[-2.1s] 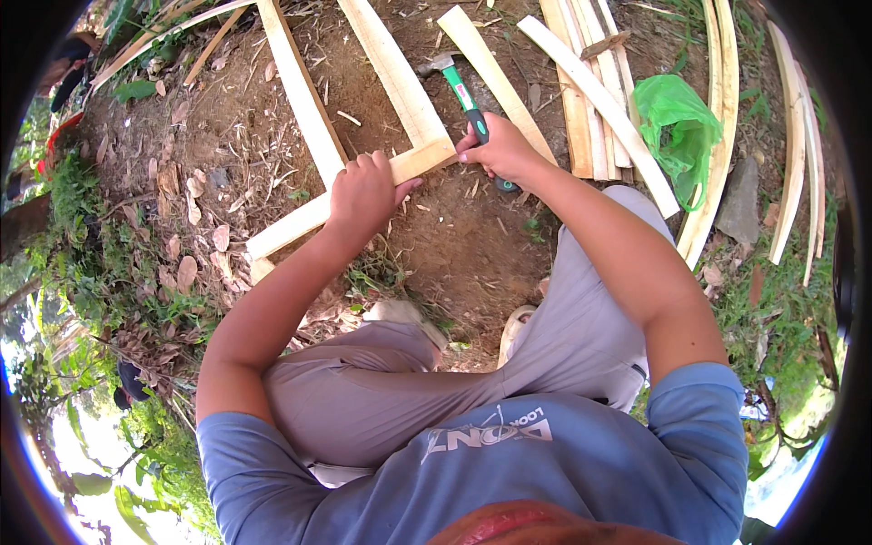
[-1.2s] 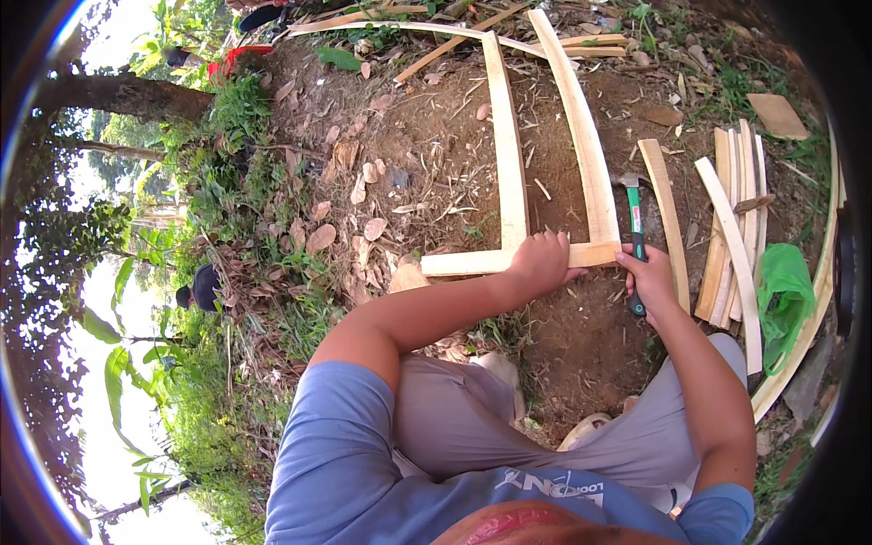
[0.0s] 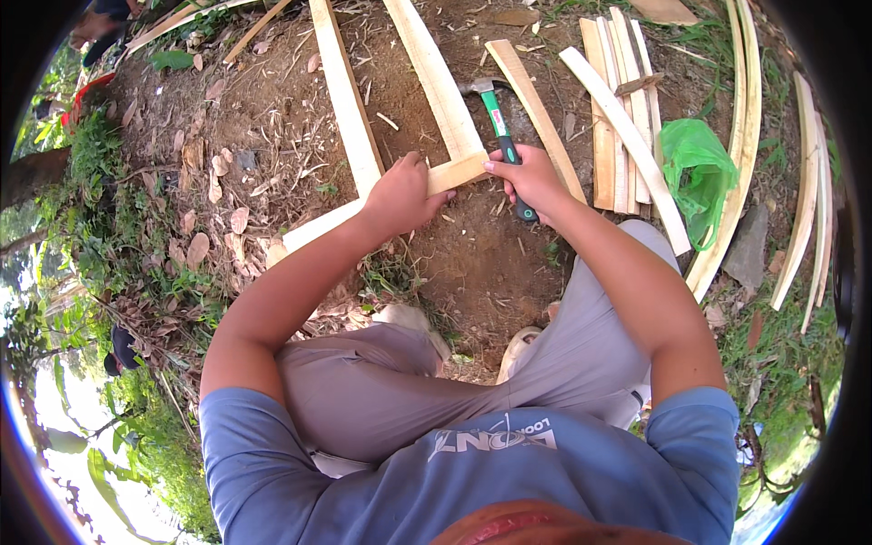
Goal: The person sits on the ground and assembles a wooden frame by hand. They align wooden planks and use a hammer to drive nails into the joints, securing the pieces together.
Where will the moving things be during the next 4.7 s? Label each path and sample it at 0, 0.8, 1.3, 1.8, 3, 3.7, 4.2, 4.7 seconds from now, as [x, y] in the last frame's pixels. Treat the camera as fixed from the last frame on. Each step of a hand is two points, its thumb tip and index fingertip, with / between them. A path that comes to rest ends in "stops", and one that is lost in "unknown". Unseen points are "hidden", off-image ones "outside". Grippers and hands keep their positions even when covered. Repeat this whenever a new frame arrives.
left hand: [451, 195]/[417, 179] [466, 191]/[447, 163] stops

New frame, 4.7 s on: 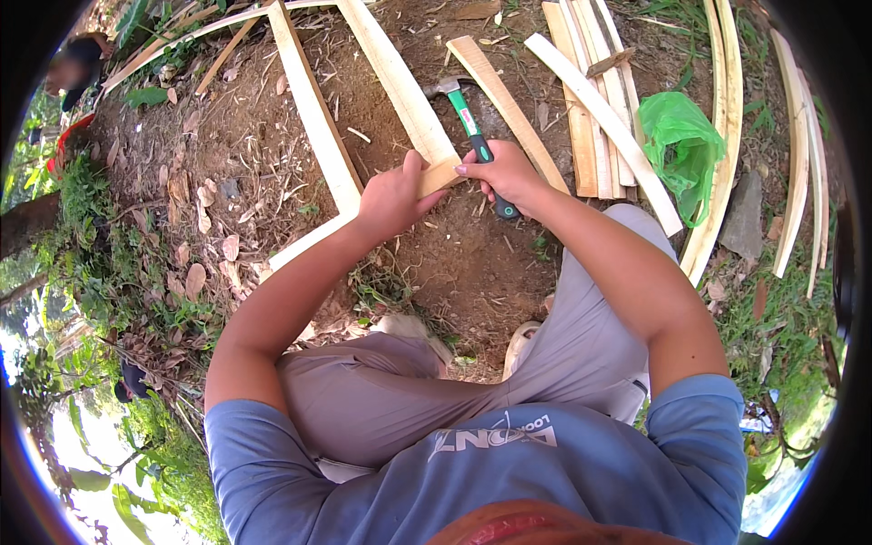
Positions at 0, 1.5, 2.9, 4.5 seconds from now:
claw hammer with green and black handle: [470, 127] [470, 127] [470, 124] [505, 205]
right hand: [457, 171]/[468, 169] [456, 172]/[469, 168] [459, 168]/[470, 166] [513, 260]/[521, 248]

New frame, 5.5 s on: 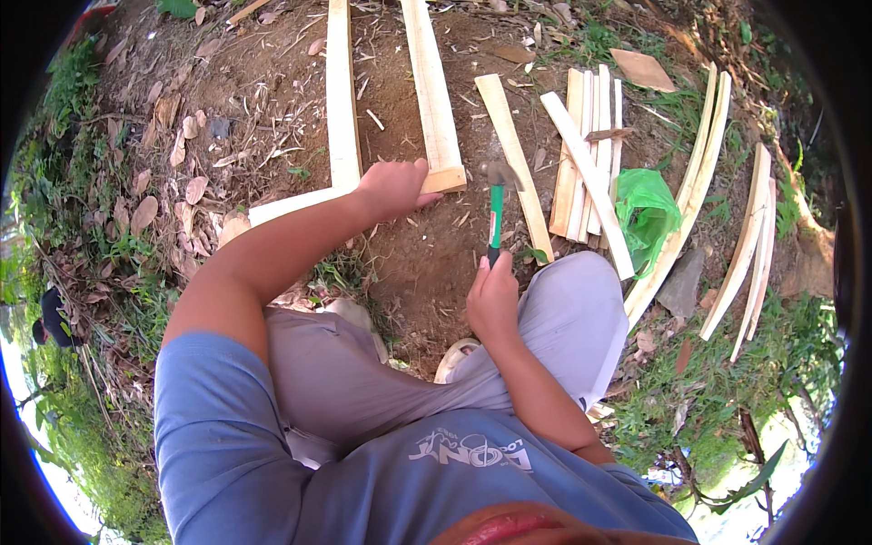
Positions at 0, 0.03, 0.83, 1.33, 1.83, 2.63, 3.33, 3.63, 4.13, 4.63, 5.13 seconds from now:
claw hammer with green and black handle: [496, 218] [503, 215] [537, 251] [480, 220] [502, 211] [491, 139] [491, 183] [477, 177] [493, 181] [524, 183] [495, 178]
L-shaped pale wooden frame: [444, 176] [443, 177] [446, 175] [442, 174] [442, 175] [446, 156] [444, 148] stops
left hand: [438, 196]/[411, 179] [438, 197]/[411, 179] [440, 198]/[412, 181] [438, 196]/[411, 179] [436, 195]/[412, 178] [438, 179]/[410, 161] [442, 167]/[410, 150] stops
right hand: [484, 262]/[493, 254] [485, 261]/[495, 253] [496, 261]/[501, 255] [480, 262]/[487, 260] [481, 255]/[486, 251] [452, 171]/[467, 165] [486, 228]/[496, 214] [483, 227]/[493, 205] [488, 232]/[496, 216] [497, 226]/[506, 218] [491, 222]/[500, 218]

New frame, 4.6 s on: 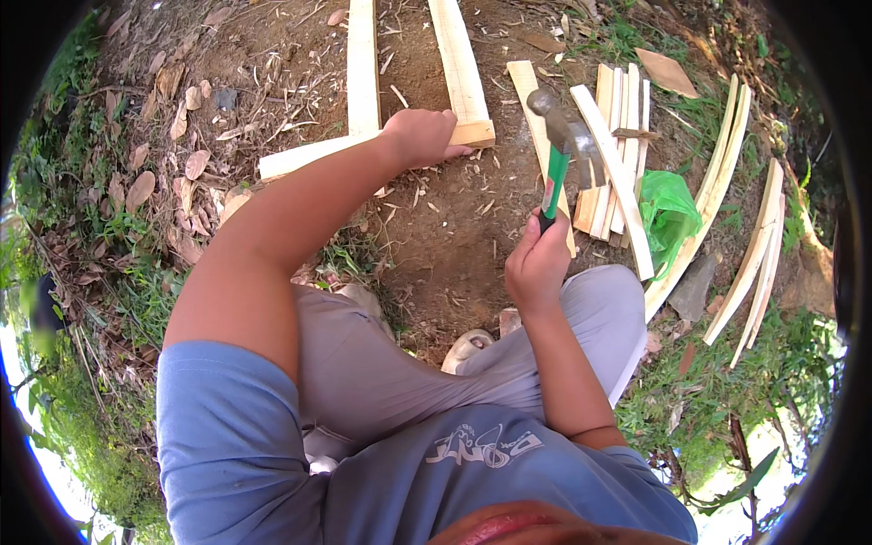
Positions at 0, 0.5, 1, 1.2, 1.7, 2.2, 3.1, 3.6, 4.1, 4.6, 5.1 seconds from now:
claw hammer with green and black handle: [556, 174] [522, 166] [596, 182] [517, 169] [539, 156] [516, 171] stops
right hand: [525, 216]/[534, 209] [516, 211]/[524, 208] [539, 209]/[545, 205] [510, 214]/[521, 210] [521, 203]/[526, 204] [513, 210]/[521, 213] [505, 212]/[515, 216] stops

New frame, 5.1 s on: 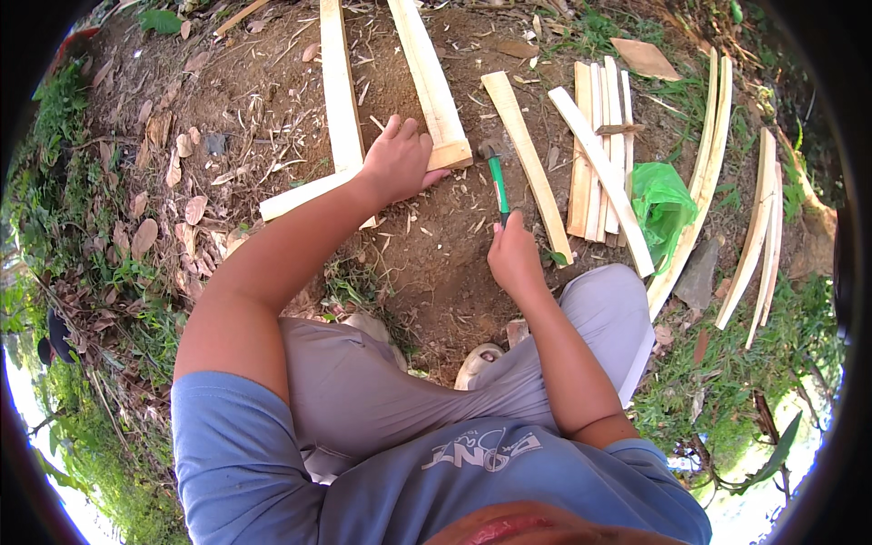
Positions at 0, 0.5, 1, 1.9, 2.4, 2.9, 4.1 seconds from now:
claw hammer with green and black handle: [499, 184] [499, 184] [501, 184] [509, 184] [502, 187] [498, 177] [446, 225]
right hand: [496, 227]/[507, 230] [497, 227]/[508, 230] [499, 226]/[510, 229] [507, 222]/[518, 224] [499, 227]/[509, 230] [498, 223]/[507, 224] [480, 252]/[495, 246]

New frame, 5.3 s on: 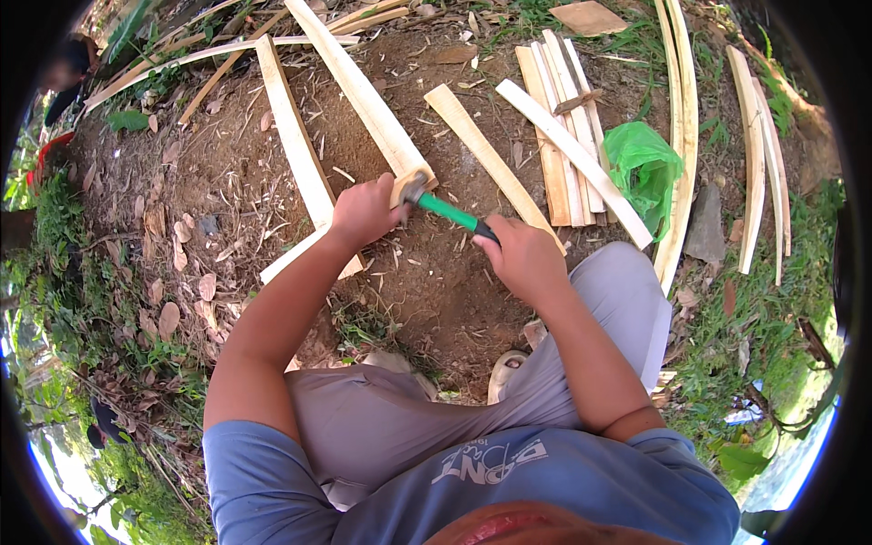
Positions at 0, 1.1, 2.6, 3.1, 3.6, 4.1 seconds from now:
claw hammer with green and black handle: [447, 211] [489, 182] [459, 193] [455, 194] [459, 192] [454, 202]
right hand: [474, 250]/[488, 240] [494, 230]/[501, 228] [470, 231]/[477, 243] [456, 234]/[467, 243] [465, 234]/[473, 243] [468, 245]/[479, 245]

